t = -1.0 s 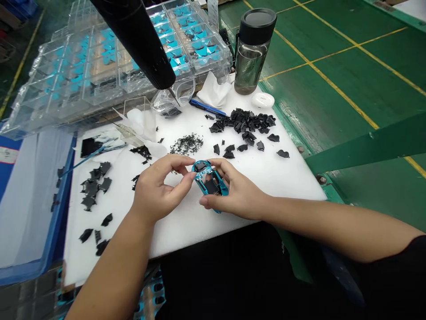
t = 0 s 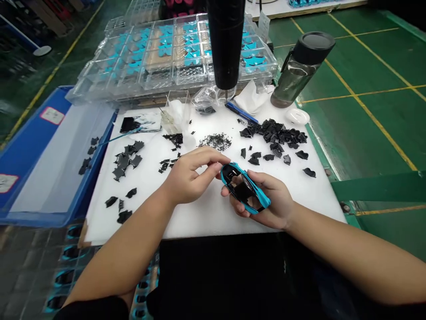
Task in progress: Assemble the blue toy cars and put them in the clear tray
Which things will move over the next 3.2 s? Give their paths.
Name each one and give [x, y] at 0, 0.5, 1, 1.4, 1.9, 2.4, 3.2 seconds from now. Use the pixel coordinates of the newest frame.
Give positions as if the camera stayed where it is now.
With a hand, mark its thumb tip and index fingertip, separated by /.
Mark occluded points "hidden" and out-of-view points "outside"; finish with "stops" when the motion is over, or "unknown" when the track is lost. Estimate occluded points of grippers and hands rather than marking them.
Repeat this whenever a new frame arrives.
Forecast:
blue toy car body: [244, 188] [243, 189] [244, 191] [243, 190] [236, 195] stops
left hand: [220, 166]/[230, 163] [217, 160]/[226, 158] [102, 101]/[146, 105] [23, 145]/[55, 148] [156, 195]/[159, 192] [194, 154]/[194, 150] [140, 212]/[127, 186]
right hand: [245, 169]/[225, 177] [242, 165]/[219, 175] [239, 170]/[221, 177] [239, 171]/[222, 177] [235, 174]/[218, 186] [234, 178]/[224, 201] [233, 177]/[217, 188]

